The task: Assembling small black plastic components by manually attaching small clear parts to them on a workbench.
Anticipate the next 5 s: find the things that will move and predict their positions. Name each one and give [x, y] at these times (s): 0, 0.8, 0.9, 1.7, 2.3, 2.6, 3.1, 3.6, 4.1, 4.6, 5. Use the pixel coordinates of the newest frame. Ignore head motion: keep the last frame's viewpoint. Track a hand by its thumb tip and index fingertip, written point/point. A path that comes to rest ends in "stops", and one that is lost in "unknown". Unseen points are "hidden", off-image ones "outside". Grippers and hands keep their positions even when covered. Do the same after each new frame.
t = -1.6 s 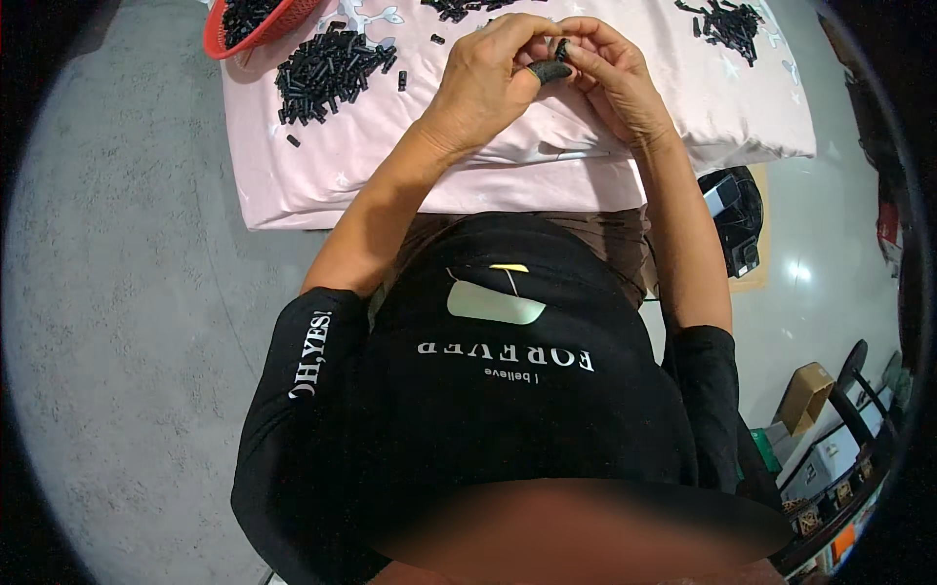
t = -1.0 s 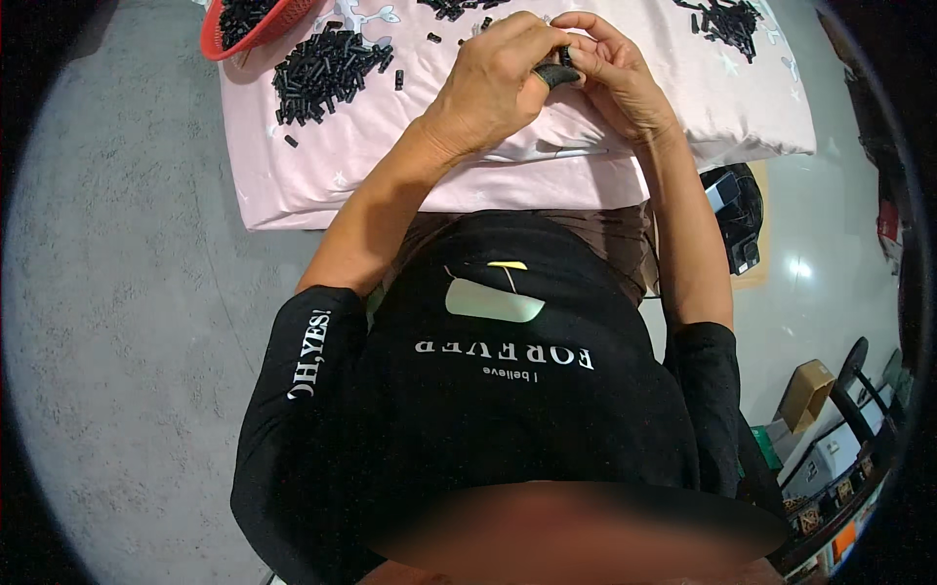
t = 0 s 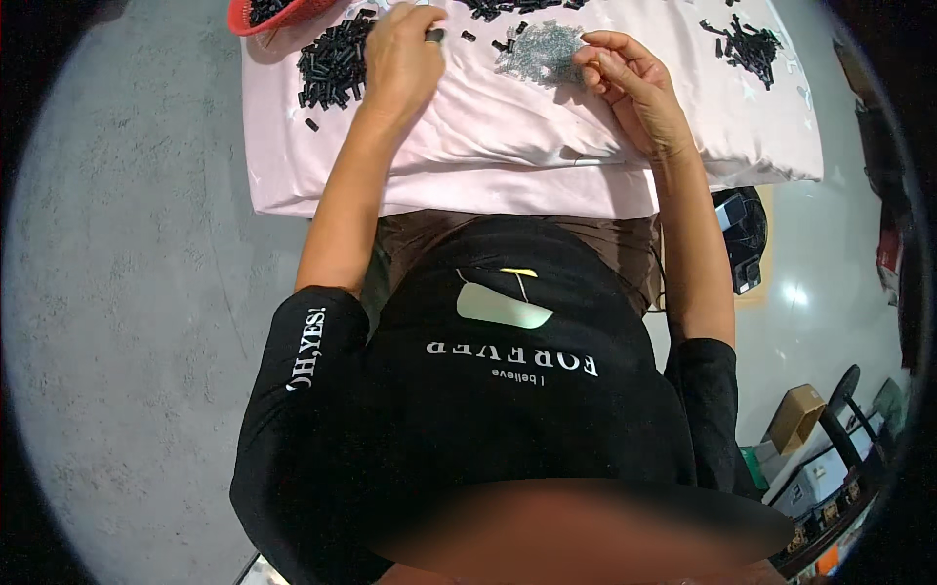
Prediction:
small black plastic component: hidden [532, 48] [556, 53] [594, 54] [591, 55] [594, 55] [587, 53] stops
left hand: [428, 34]/[441, 20] [501, 55]/[523, 36] [520, 62]/[540, 44] [518, 18]/[522, 22] [467, 39]/[478, 31] [478, 27]/[495, 23] [481, 33]/[493, 30] [465, 53]/[488, 46] [421, 43]/[441, 31] [409, 63]/[426, 47] [419, 73]/[434, 55]
right hand: [605, 55]/[586, 38] [583, 62]/[570, 47] [576, 63]/[564, 50] [600, 56]/[587, 46] [603, 56]/[590, 48] [603, 56]/[592, 47] [600, 58]/[589, 48] [601, 59]/[588, 48] [600, 60]/[588, 47] stops

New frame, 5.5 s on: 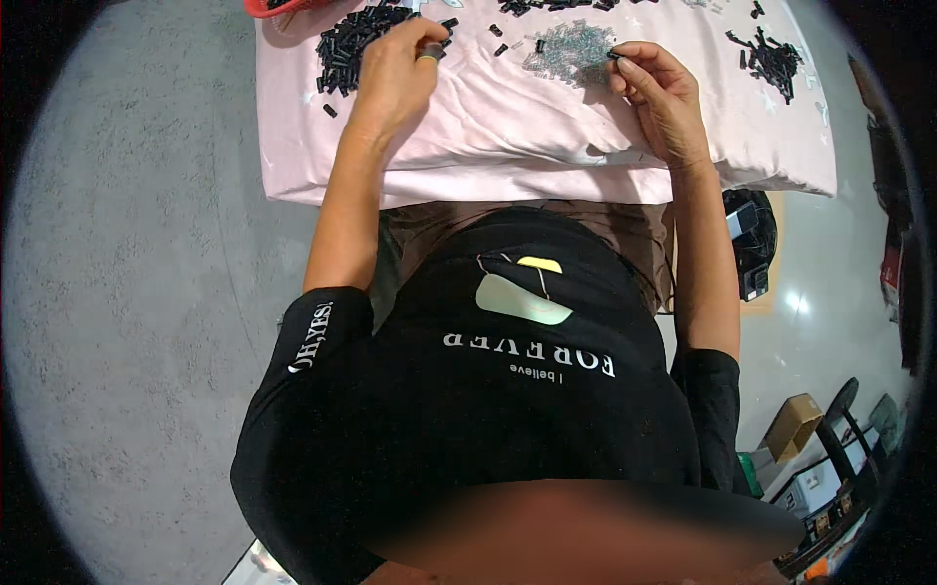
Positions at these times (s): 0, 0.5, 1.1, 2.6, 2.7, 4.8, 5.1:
small black plastic component: [613, 56] [611, 58] [568, 86] stops
left hand: [426, 55]/[440, 37] [470, 33]/[487, 25] [505, 5]/[518, 3] [470, 54]/[490, 42] [472, 53]/[492, 40] [474, 55]/[500, 42] [481, 56]/[490, 46]
right hand: [622, 65]/[612, 48] [620, 65]/[609, 50] [576, 92]/[571, 79] [619, 65]/[609, 50] stops

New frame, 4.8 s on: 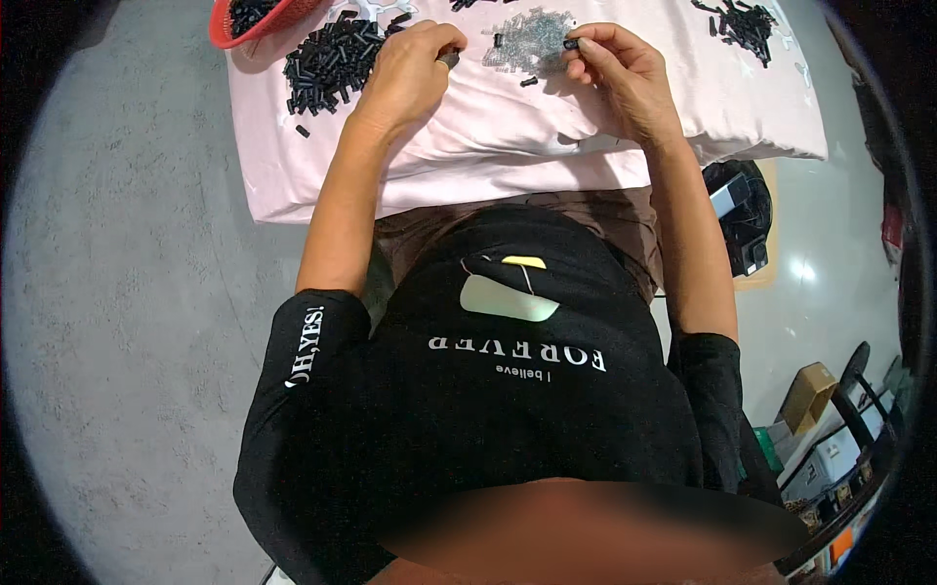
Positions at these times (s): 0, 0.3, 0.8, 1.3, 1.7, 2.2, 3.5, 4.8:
left hand: [437, 57]/[462, 41] [444, 58]/[452, 46] [528, 55]/[547, 42] [533, 57]/[552, 42] [551, 59]/[559, 49] [556, 62]/[583, 37] [409, 37]/[414, 14] [458, 19]/[462, 15]

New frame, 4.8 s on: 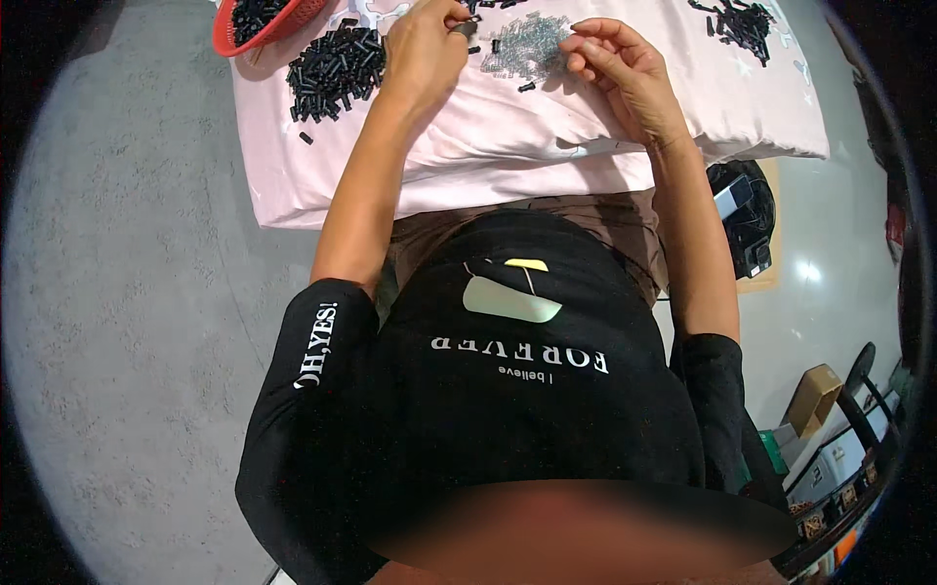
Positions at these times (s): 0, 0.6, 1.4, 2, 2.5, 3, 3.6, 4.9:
left hand: [455, 25]/[460, 22] [481, 47]/[502, 32] [485, 78]/[505, 63] [543, 56]/[551, 47] [536, 59]/[552, 45] [469, 35]/[479, 29] [482, 52]/[493, 41] [545, 68]/[565, 64]
right hand: [592, 44]/[575, 29] [582, 46]/[564, 37] [591, 45]/[573, 39] [585, 46]/[571, 41] [586, 49]/[571, 41] [590, 47]/[575, 42] [605, 55]/[595, 46] [580, 51]/[572, 51]

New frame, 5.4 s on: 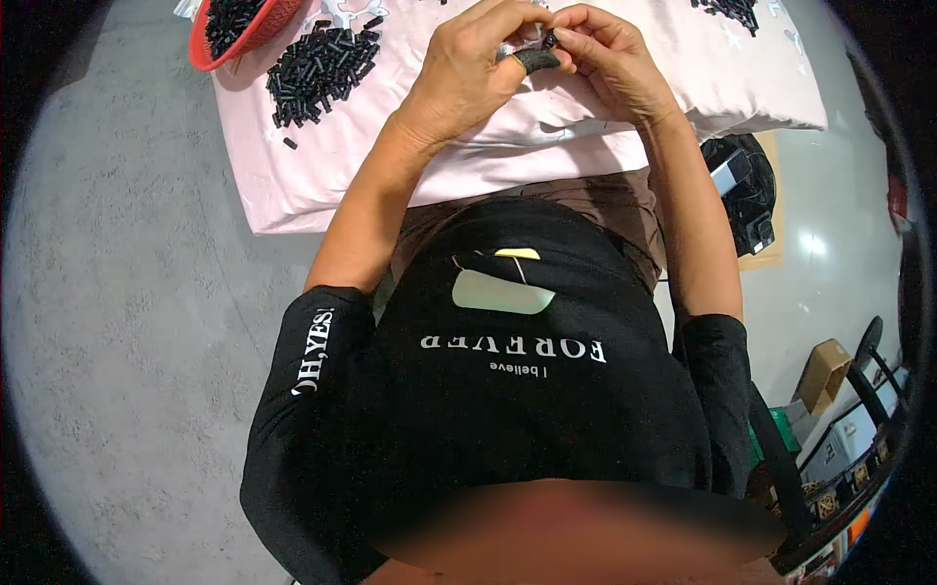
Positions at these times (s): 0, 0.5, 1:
right hand: [559, 40]/[552, 34] [555, 34]/[551, 15] [566, 42]/[558, 17]

